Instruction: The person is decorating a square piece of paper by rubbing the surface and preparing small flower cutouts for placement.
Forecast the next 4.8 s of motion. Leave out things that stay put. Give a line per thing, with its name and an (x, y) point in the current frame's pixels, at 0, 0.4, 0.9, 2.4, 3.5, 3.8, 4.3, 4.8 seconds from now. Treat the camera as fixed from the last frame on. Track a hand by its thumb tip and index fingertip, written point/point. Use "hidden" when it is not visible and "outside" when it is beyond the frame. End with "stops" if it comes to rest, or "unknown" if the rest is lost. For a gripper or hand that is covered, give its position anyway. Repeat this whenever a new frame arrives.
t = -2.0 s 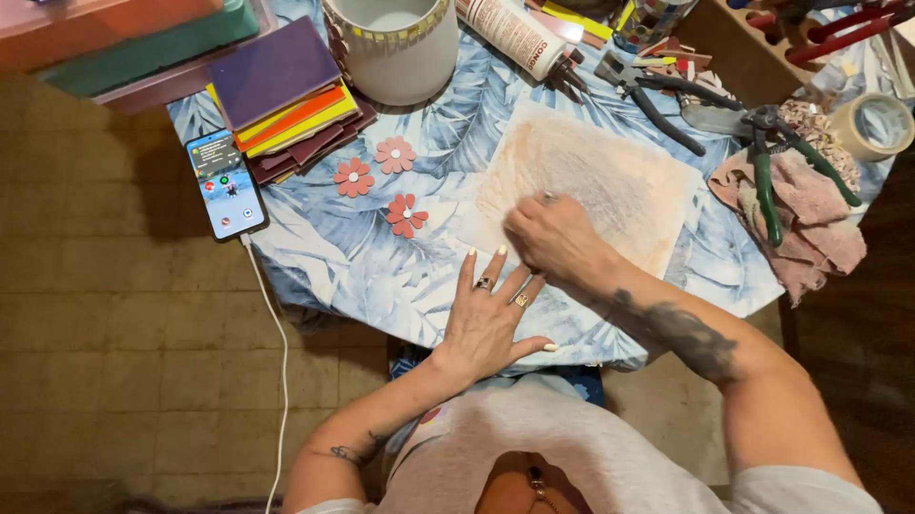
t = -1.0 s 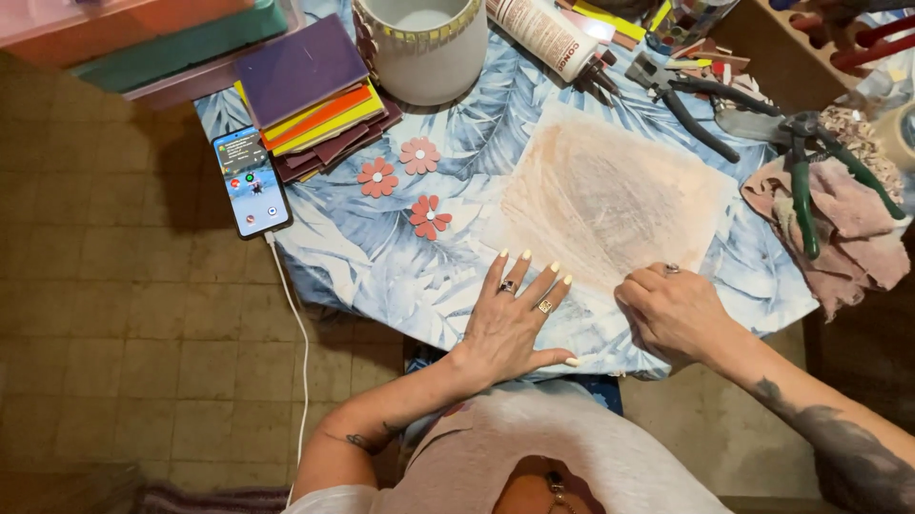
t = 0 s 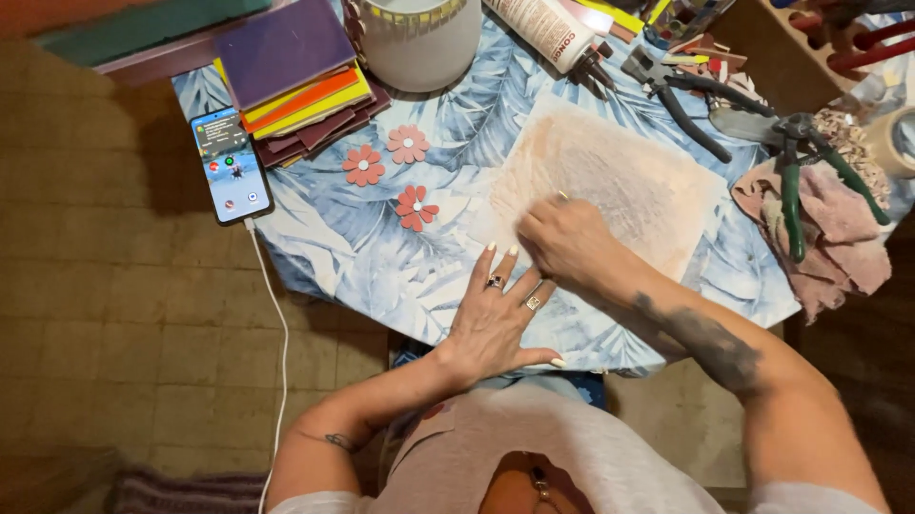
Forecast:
left hand: (563, 362)/(552, 280) (562, 362)/(553, 278) (561, 365)/(552, 280) (572, 288)/(584, 265) (575, 293)/(584, 273) (571, 295)/(567, 281) (561, 337)/(549, 274) (558, 349)/(549, 274)
right hand: (520, 233)/(532, 236) (563, 266)/(573, 266) (620, 313)/(628, 311) (595, 274)/(587, 290) (568, 281)/(572, 292) (574, 284)/(577, 293) (601, 293)/(622, 292) (564, 277)/(572, 274)

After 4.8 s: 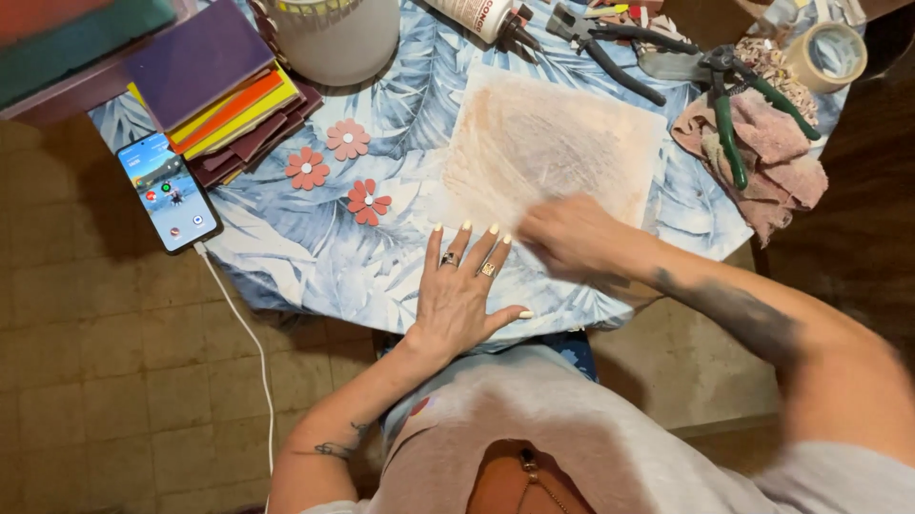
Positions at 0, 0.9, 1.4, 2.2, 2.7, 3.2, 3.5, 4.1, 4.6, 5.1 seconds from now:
left hand: (529, 313)/(507, 242) (533, 314)/(507, 243) (532, 313)/(509, 244) (552, 239)/(543, 212) (531, 240)/(529, 238) (538, 300)/(512, 240) (536, 301)/(513, 240) (539, 311)/(511, 242) (542, 302)/(514, 238) (548, 243)/(537, 231)
right hand: (524, 243)/(532, 239) (537, 240)/(546, 236) (601, 245)/(609, 236) (549, 213)/(543, 230) (536, 224)/(541, 241) (508, 228)/(516, 221) (488, 191)/(503, 193) (466, 152)/(478, 150) (581, 215)/(601, 215) (545, 235)/(534, 247)

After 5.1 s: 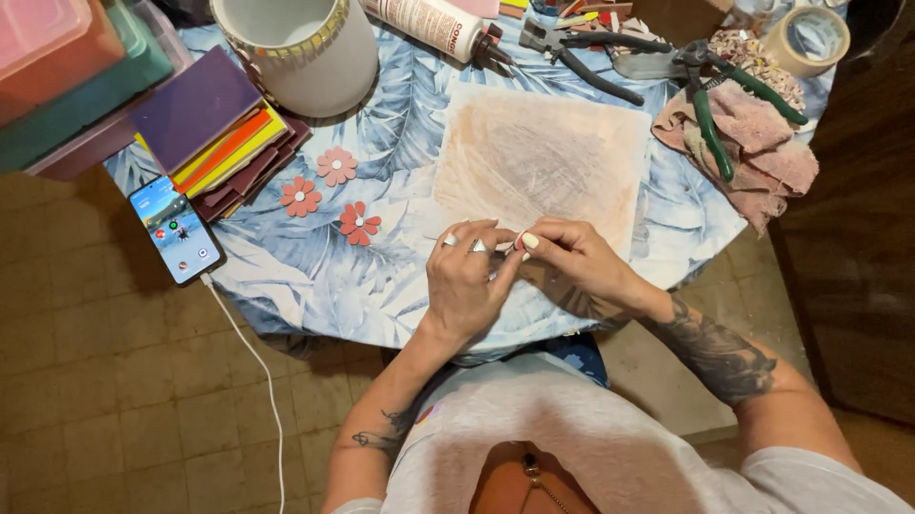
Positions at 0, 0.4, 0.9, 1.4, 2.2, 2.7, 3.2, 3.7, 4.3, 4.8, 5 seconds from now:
left hand: (524, 251)/(513, 240) (521, 257)/(515, 243) (522, 317)/(499, 253) (522, 321)/(498, 253) (528, 327)/(499, 252) (526, 312)/(498, 254) (525, 318)/(497, 255) (523, 317)/(497, 255) stops
right hand: (522, 244)/(513, 256) (515, 246)/(529, 257) (466, 201)/(480, 199) (568, 270)/(577, 262) (612, 225)/(618, 216) (540, 233)/(558, 229) (496, 235)/(511, 232) (544, 258)/(559, 257) (495, 238)/(509, 238) (429, 165)/(445, 167) (478, 234)/(491, 233)

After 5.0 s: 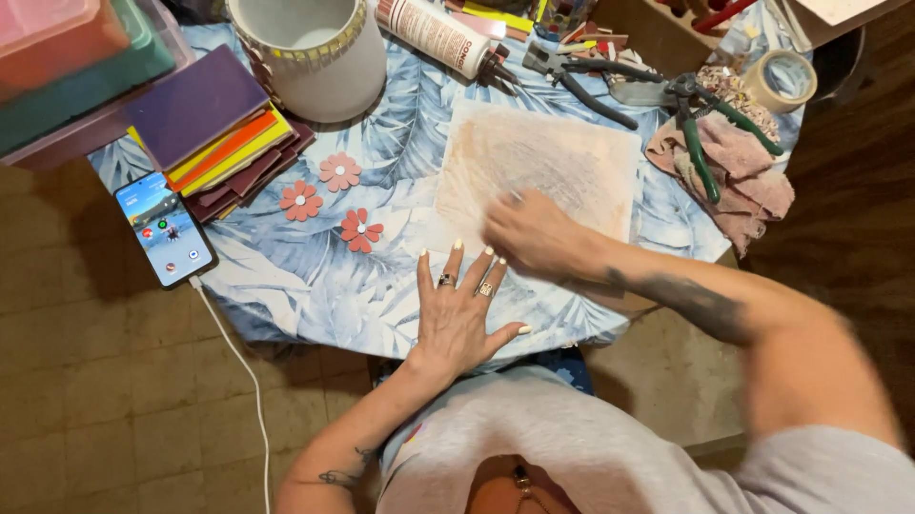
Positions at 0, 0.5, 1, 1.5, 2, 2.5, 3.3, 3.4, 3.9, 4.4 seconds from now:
small red petal-shaped piece: hidden hidden hidden (535, 226) (534, 231) (532, 245) hidden hidden hidden hidden
left hand: (524, 326)/(502, 263) (526, 326)/(501, 264) (525, 318)/(502, 257) (555, 229)/(548, 216) (516, 231)/(527, 204) (524, 260)/(541, 233) (520, 318)/(496, 261) (522, 322)/(498, 260) (523, 323)/(500, 262) (537, 228)/(535, 226)
right hand: (490, 242)/(501, 242) (459, 190)/(464, 191) (584, 208)/(581, 207) (538, 230)/(524, 242) (538, 237)/(525, 250) (534, 249)/(525, 263) (467, 203)/(478, 205) (453, 171)/(462, 172) (629, 222)/(631, 235) (530, 234)/(518, 246)

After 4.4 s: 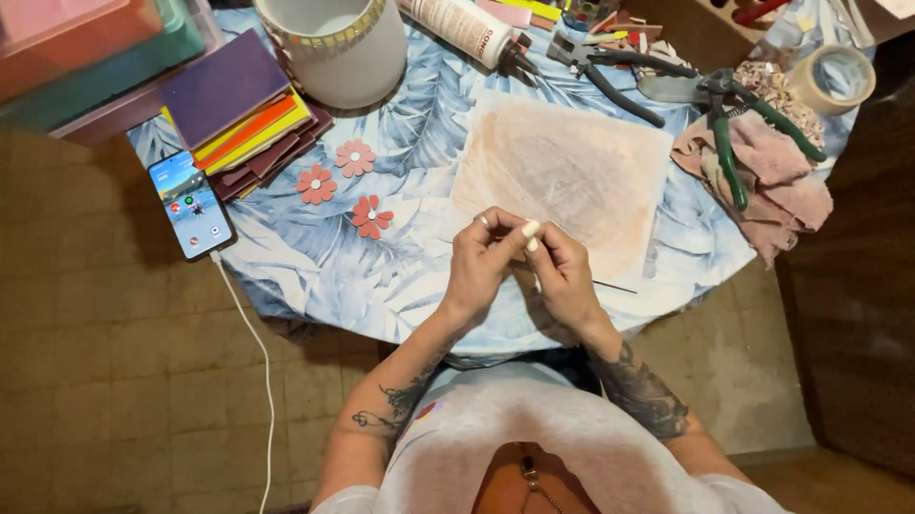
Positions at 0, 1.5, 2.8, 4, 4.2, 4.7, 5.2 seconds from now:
left hand: (532, 227)/(532, 225) (520, 311)/(503, 252) (509, 221)/(535, 234) (507, 258)/(518, 239) (509, 261)/(516, 240) (516, 262)/(517, 244) (518, 305)/(499, 250)
right hand: (525, 234)/(513, 245) (539, 259)/(545, 258) (526, 235)/(508, 250) (519, 252)/(516, 266) (522, 252)/(516, 266) (523, 251)/(508, 265) (559, 256)/(572, 254)

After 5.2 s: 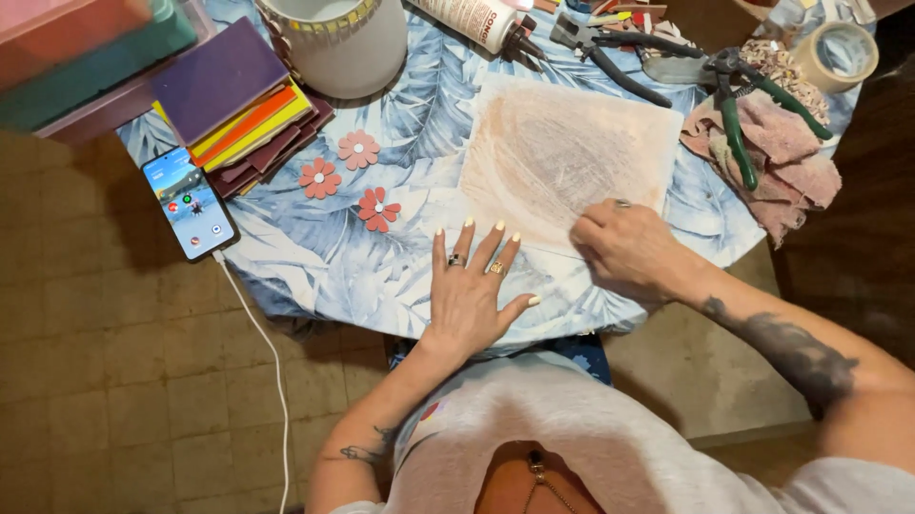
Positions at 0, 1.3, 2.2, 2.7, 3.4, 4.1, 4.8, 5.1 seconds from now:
small red petal-shaped piece: hidden (548, 221) hidden hidden hidden (542, 226) (562, 232) (569, 234)
left hand: (537, 296)/(515, 241) (529, 242)/(534, 204) (541, 301)/(522, 247) (543, 308)/(522, 247) (550, 219)/(544, 228) (535, 235)/(539, 221) (526, 276)/(520, 244) (543, 264)/(539, 222)
right hand: (575, 245)/(588, 243) (555, 216)/(549, 230) (544, 235)/(557, 234) (582, 245)/(586, 237) (549, 227)/(536, 241) (549, 219)/(539, 238) (566, 262)/(577, 258) (572, 239)/(580, 243)

